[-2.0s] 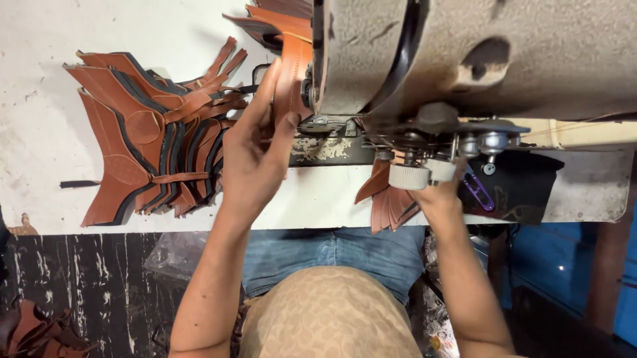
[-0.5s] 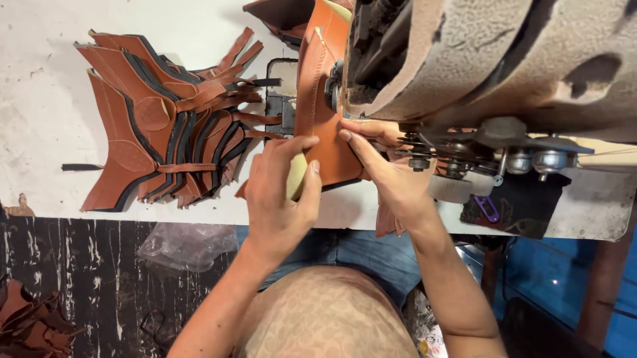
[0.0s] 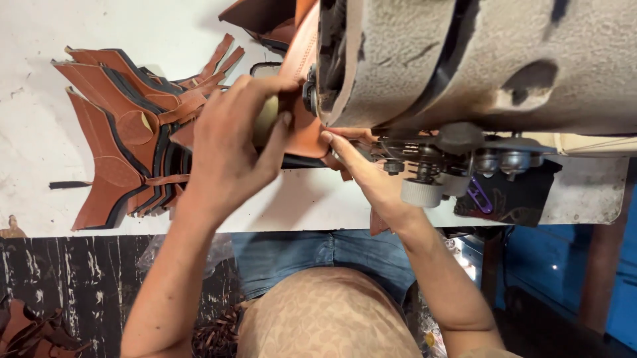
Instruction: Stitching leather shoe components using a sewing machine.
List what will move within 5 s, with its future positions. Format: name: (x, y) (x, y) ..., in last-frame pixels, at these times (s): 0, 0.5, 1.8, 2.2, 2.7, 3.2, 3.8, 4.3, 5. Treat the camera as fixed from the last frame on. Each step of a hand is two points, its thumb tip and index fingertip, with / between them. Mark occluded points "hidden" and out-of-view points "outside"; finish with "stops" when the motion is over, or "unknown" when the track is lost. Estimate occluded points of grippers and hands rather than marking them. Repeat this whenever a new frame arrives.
brown leather shoe panel: (297, 114) (297, 76) (273, 122) (280, 96) (295, 67) (192, 41) stops
brown leather shoe panel: hidden hidden hidden hidden hidden (374, 186) (314, 170) (304, 146) (304, 102)
left hand: (279, 116)/(284, 81) (293, 69)/(294, 47) (289, 148)/(280, 139) (304, 180)/(261, 139) (294, 151)/(271, 107) (307, 177)/(292, 147) (295, 143)/(286, 109) (300, 179)/(297, 159) (293, 93)/(298, 71)
right hand: (338, 139)/(327, 133) (333, 155)/(325, 139) (333, 143)/(328, 126) (331, 146)/(326, 129) (432, 128)/(449, 111) (373, 186)/(430, 167) (330, 141)/(325, 123) (337, 141)/(330, 124) (339, 141)/(328, 139)

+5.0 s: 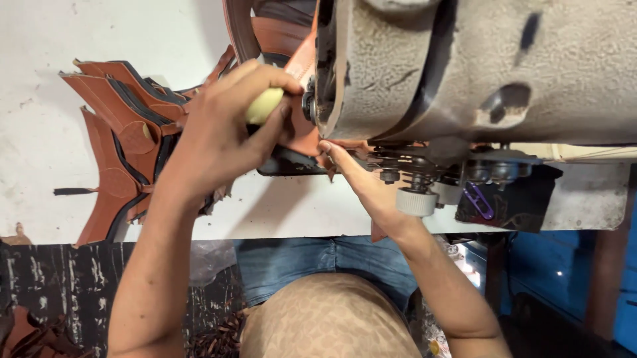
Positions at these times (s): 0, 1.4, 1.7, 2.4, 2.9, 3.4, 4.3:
brown leather shoe panel: (297, 114) (260, 146) (259, 127) (293, 76) (279, 79) stops
brown leather shoe panel: hidden hidden hidden hidden (356, 190) (314, 185) (292, 148)
left hand: (286, 106)/(291, 85) (285, 169)/(278, 153) (310, 206)/(261, 165) (289, 153)/(268, 98) (327, 206)/(309, 168) (290, 162)/(281, 124) (270, 161)/(271, 140)
right hand: (334, 150)/(323, 148) (319, 152)/(316, 135) (320, 153)/(315, 136) (377, 168)/(389, 136) (338, 217)/(369, 172) (329, 156)/(325, 138) (333, 151)/(324, 138)

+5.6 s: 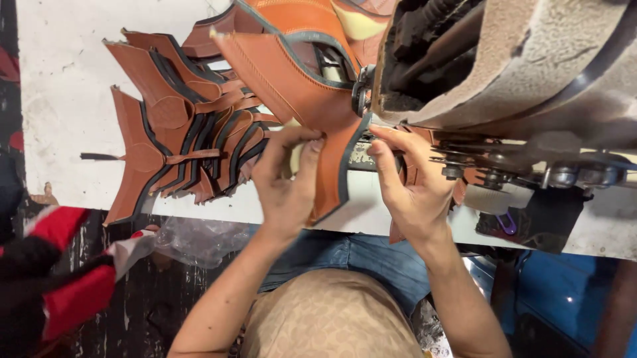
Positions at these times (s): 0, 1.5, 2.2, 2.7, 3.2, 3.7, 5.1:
brown leather shoe panel: (314, 114) (366, 51) (374, 48) stops
brown leather shoe panel: hidden (433, 219) (366, 169) (354, 149) (357, 113) (365, 77) (343, 98)
left hand: (319, 145)/(318, 137) (342, 146)/(337, 121) (352, 140)/(352, 110) (340, 174)/(341, 159) (340, 102)/(346, 87) (351, 78)/(349, 65) (358, 189)/(325, 143)
right hand: (379, 144)/(382, 127) (438, 181)/(434, 162) (382, 142)/(380, 124) (386, 144)/(381, 127) (381, 141)/(375, 128) (392, 150)/(389, 130) (385, 141)/(381, 127)

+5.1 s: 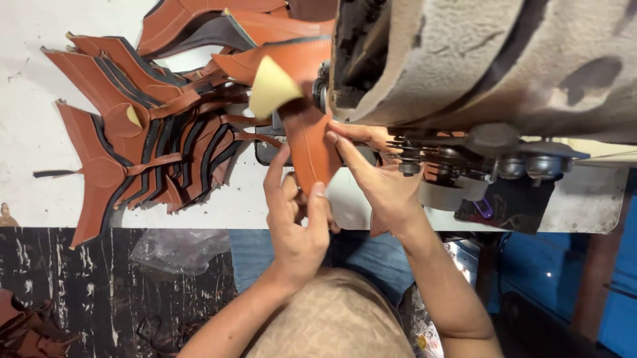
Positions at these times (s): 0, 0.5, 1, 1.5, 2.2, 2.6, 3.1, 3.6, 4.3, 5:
brown leather shoe panel: (297, 99) (315, 59) (307, 56) (307, 56) (307, 56) (307, 56) (307, 56) (307, 56) (307, 56) hidden
brown leather shoe panel: hidden hidden (393, 206) (322, 178) (314, 146) (307, 117) (310, 76) (257, 117) (282, 127) (311, 75)
left hand: (323, 190)/(284, 147) (304, 140)/(285, 84) (312, 171)/(303, 134) (308, 157)/(298, 116) (302, 177)/(305, 156) (286, 118)/(297, 94) (291, 74)/(293, 60) (274, 142)/(276, 132) (324, 195)/(278, 151) (299, 149)/(279, 93)
right hand: (345, 139)/(340, 125) (441, 136)/(446, 110) (384, 186)/(408, 142) (341, 144)/(338, 123) (348, 142)/(341, 126) (341, 140)/(333, 126) (339, 148)/(334, 128) (361, 141)/(350, 126) (341, 146)/(336, 129) (404, 138)/(424, 109)

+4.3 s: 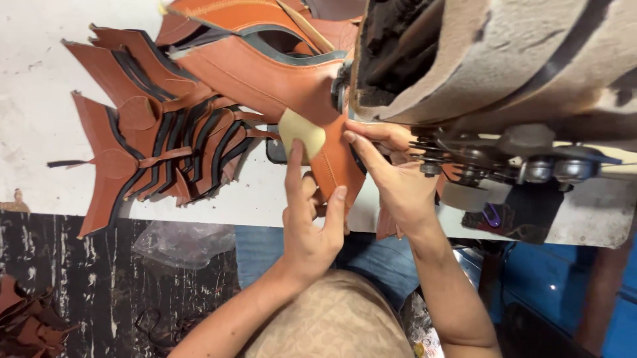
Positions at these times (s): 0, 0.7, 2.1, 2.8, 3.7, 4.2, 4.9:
brown leather shoe panel: (309, 114) (333, 65) outside stops
brown leather shoe panel: hidden hidden (342, 135) (354, 98) (292, 92) (302, 121) (327, 95)
left hand: (338, 190)/(296, 142) (316, 142)/(301, 83) (340, 180)/(327, 175) (320, 97)/(332, 71) (293, 121)/(296, 112) (320, 151)/(317, 136) (332, 173)/(298, 126)
right hand: (358, 141)/(354, 124) (422, 136)/(443, 109) (365, 137)/(363, 120) (363, 134)/(354, 123) (395, 137)/(380, 110) (355, 140)/(352, 122) (368, 141)/(365, 125)

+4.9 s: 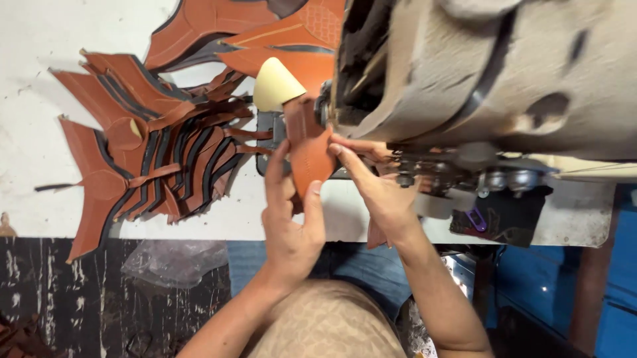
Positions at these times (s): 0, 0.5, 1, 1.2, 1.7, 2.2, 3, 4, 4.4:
brown leather shoe panel: (302, 114) (316, 83) (306, 64) (306, 64) (306, 64) (306, 64) (306, 64) (306, 64) hidden
brown leather shoe panel: hidden hidden (329, 187) (330, 183) (315, 156) (312, 138) (310, 82) (288, 124) (300, 99)
left hand: (315, 185)/(280, 142) (302, 139)/(287, 84) (315, 184)/(300, 144) (306, 168)/(300, 130) (331, 177)/(312, 179) (290, 158)/(301, 124) (292, 84)/(297, 64) (302, 162)/(276, 136) (315, 190)/(277, 148)
right hand: (349, 153)/(345, 138) (378, 175)/(397, 152) (347, 166)/(356, 138) (338, 152)/(336, 132) (344, 152)/(338, 134) (347, 150)/(337, 136) (342, 152)/(336, 129) (336, 151)/(334, 134) (338, 150)/(334, 135)

